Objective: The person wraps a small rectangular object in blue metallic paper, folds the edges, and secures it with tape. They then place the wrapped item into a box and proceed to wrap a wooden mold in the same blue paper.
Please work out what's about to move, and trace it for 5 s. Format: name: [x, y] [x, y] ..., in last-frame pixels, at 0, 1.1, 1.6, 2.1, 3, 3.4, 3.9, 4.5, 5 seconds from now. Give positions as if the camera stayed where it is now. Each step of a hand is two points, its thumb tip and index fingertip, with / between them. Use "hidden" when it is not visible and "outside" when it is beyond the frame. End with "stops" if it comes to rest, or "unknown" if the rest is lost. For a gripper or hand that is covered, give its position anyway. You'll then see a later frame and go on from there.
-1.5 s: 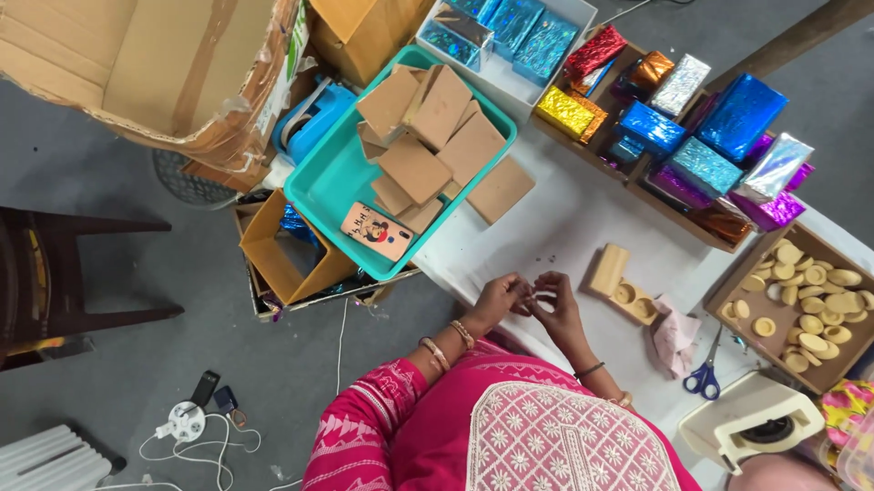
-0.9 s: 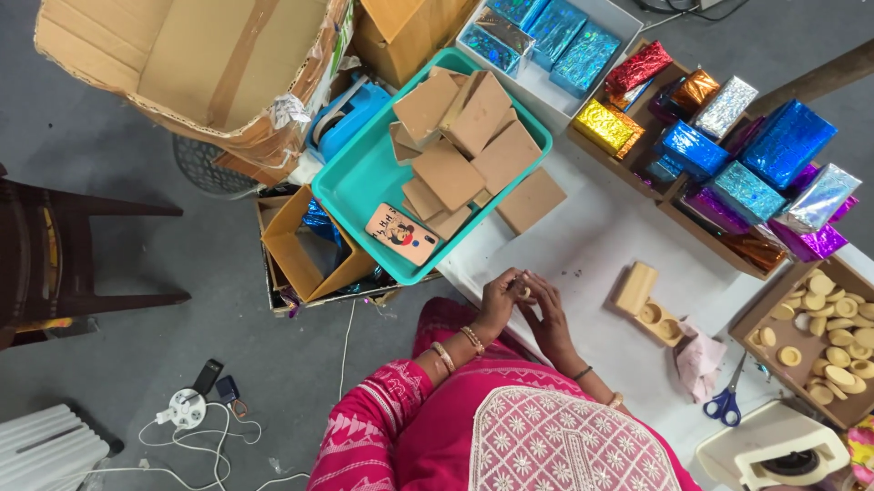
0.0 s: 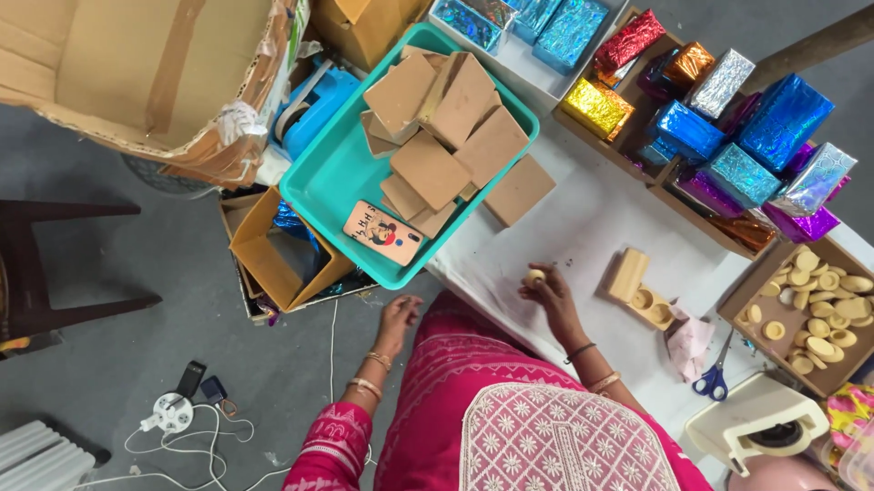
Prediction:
small round wooden cup: [534, 277] hidden hidden hidden [632, 329] [632, 318] [629, 309] stops
pale pink cloth: [688, 344] [688, 344] [688, 344] [688, 344] [688, 344] [708, 351] [705, 356] [707, 345] [761, 323]
left hand: [413, 296]/[419, 301] [378, 270]/[382, 260] [362, 321]/[365, 312] unknown
right hand: [537, 280]/[531, 267] [572, 311]/[573, 297] [572, 324]/[572, 308] [570, 326]/[571, 311] [645, 336]/[652, 332] [677, 347]/[691, 341] [708, 375]/[721, 361] [733, 356]/[730, 348] [814, 307]/[836, 305]

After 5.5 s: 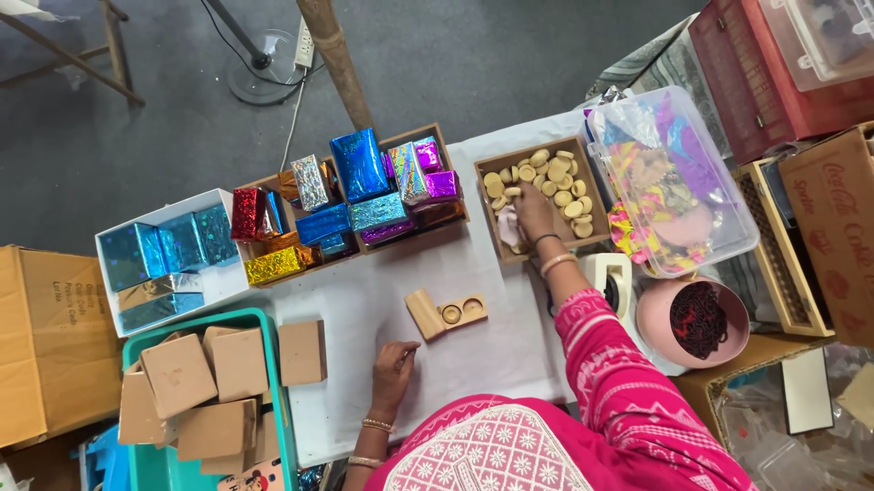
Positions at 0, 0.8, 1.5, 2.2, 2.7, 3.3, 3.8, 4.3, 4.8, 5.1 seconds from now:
small round wooden cup: hidden [455, 352] [466, 335] [476, 319] [471, 317] [474, 313] [474, 313] hidden hidden hidden
pale pink cloth: [509, 226] [480, 374] [456, 368] [496, 353] [504, 339] [521, 336] [536, 334] [505, 302] [463, 300] [490, 293]
left hand: [413, 353]/[417, 345] [461, 362]/[456, 336] [470, 388]/[456, 362] [448, 359]/[439, 334] [440, 336]/[436, 320] [439, 335]/[410, 313] [451, 333]/[438, 293] [455, 336]/[437, 297] [451, 335]/[434, 295] [454, 324]/[443, 306]
right hand: [516, 195]/[518, 190] [462, 350]/[461, 350] [459, 383]/[454, 375] [474, 319]/[484, 320] [472, 314]/[487, 309] [482, 303]/[487, 286] [476, 328]/[485, 298] [494, 299]/[498, 293] [467, 322]/[463, 298] [488, 299]/[488, 284]

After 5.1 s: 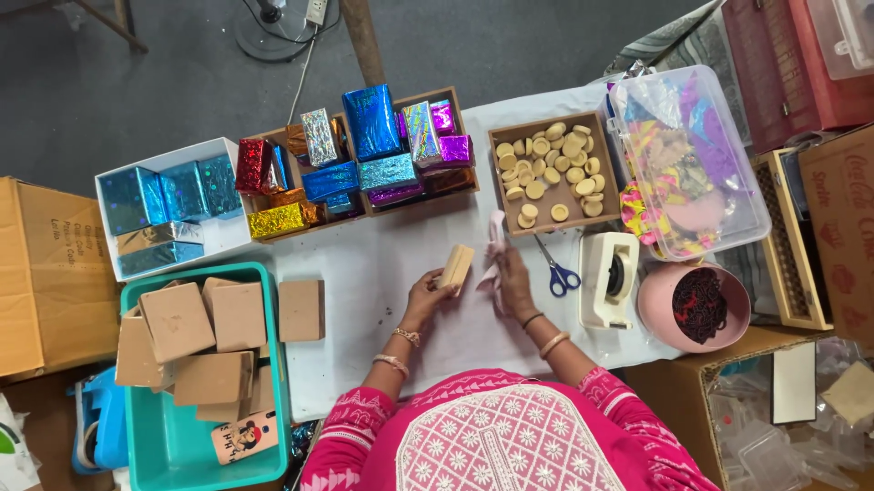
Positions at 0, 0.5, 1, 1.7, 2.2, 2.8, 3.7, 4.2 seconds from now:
wooden mold box with swivel lid: [456, 267] [440, 247] stops
pale pink cloth: [494, 256] [491, 292] [514, 271] [514, 271] [514, 271] [514, 271] [514, 271] [520, 263]
blue metallic wrapping sheet: hidden hidden hidden outside outside outside outside [258, 409]
left hand: [456, 286]/[446, 268] [442, 266]/[425, 239] [436, 286]/[413, 249] [382, 376]/[361, 350] [367, 383]/[358, 371] [230, 484]/[223, 481] outside [295, 407]/[285, 398]
right hand: [492, 262]/[493, 248] [507, 301]/[498, 278] [516, 303]/[514, 278] [519, 305]/[514, 281] [518, 299]/[514, 275] [520, 290]/[518, 265] [523, 283]/[521, 261] [505, 286]/[509, 266]

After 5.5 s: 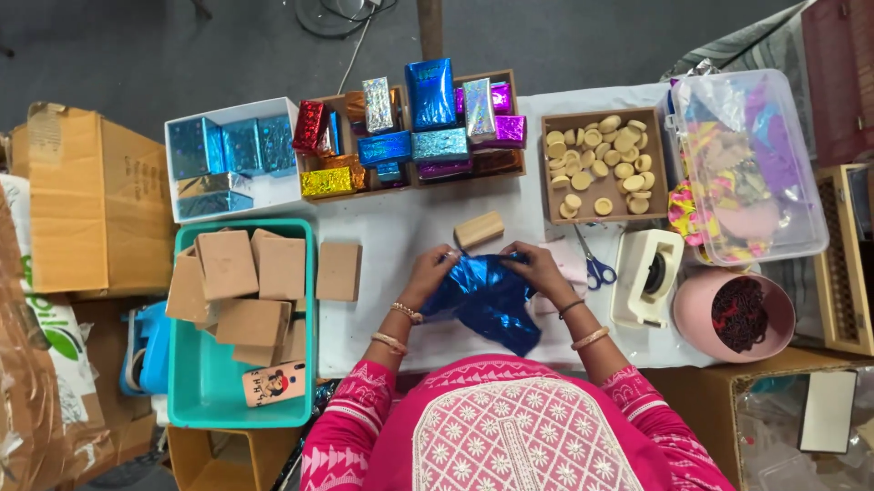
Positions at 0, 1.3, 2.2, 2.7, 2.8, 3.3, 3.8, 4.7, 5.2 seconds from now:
blue metallic wrapping sheet: [483, 297] [453, 261] [458, 256] [455, 267] [461, 262] [484, 283] [471, 325] [459, 313] [468, 292]
left hand: [457, 255]/[454, 259] [457, 279]/[451, 245] [444, 268]/[431, 243] [418, 253]/[408, 251] [416, 252]/[409, 252] [407, 269]/[402, 266] [412, 314]/[406, 294] [403, 309]/[396, 306] [401, 282]/[405, 273]
right hand: [503, 262]/[504, 255] [519, 238]/[538, 217] [491, 285]/[514, 267] [495, 277]/[497, 267] [502, 273]/[498, 266] [528, 279]/[534, 257] [512, 308]/[504, 303] [500, 316]/[495, 292] [524, 281]/[518, 268]

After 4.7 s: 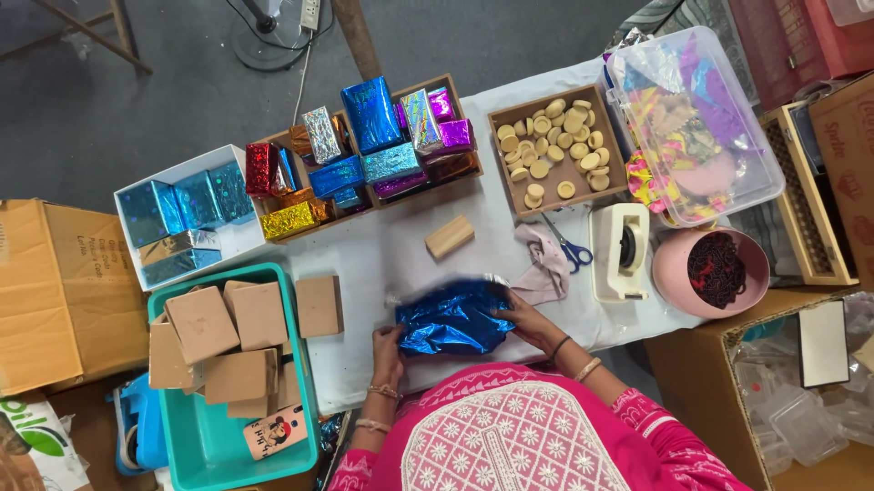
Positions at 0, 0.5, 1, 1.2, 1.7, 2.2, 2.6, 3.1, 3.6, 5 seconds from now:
blue metallic wrapping sheet: [453, 316] [457, 295] [453, 311] [457, 325] [445, 306] [440, 314] [441, 307] [454, 285] stops
left hand: [399, 322]/[392, 320] [388, 298]/[390, 288] [395, 312]/[390, 293] [403, 336]/[401, 312] [404, 344]/[400, 321] [386, 316]/[383, 301] [380, 290]/[375, 286] [399, 279]/[382, 256] [394, 273]/[380, 264] [411, 304]/[402, 270]
right hand: [492, 313]/[484, 290] [510, 274]/[501, 263] [506, 296]/[497, 279] [509, 313]/[497, 297] [497, 323]/[483, 305] [490, 288]/[486, 275] [495, 266]/[497, 257] [493, 232]/[489, 228] [494, 240]/[492, 238] [502, 279]/[486, 246]

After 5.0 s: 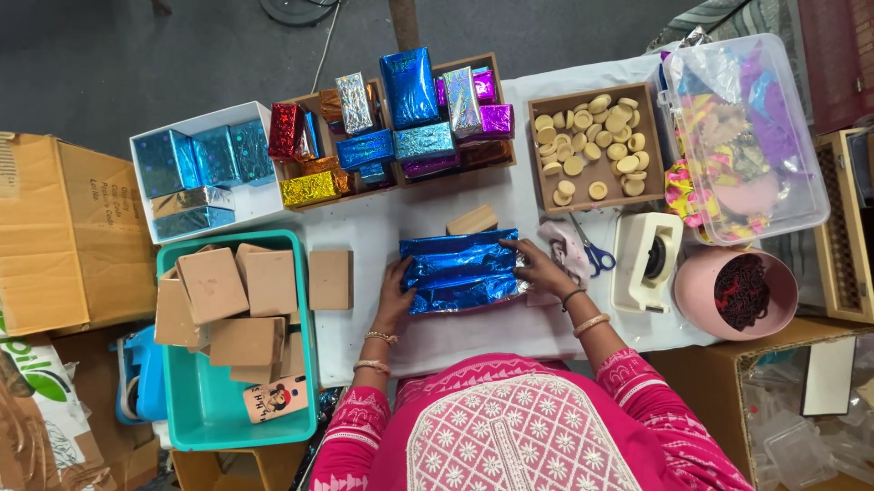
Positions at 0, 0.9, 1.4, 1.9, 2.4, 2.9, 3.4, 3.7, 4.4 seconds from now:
left hand: [416, 289]/[411, 255] [472, 292]/[478, 277] [478, 284]/[482, 271] [488, 287]/[495, 270] [491, 299]/[493, 268] [468, 284]/[472, 267] [468, 293]/[469, 253] [467, 293]/[468, 253] [430, 289]/[421, 291]
right hand: [513, 274]/[500, 239] [508, 278]/[511, 237] [512, 281]/[525, 259] [514, 283]/[524, 257] [520, 281]/[518, 269] [523, 286]/[523, 278] [521, 275]/[519, 269] [478, 272]/[474, 258] [494, 294]/[478, 240]

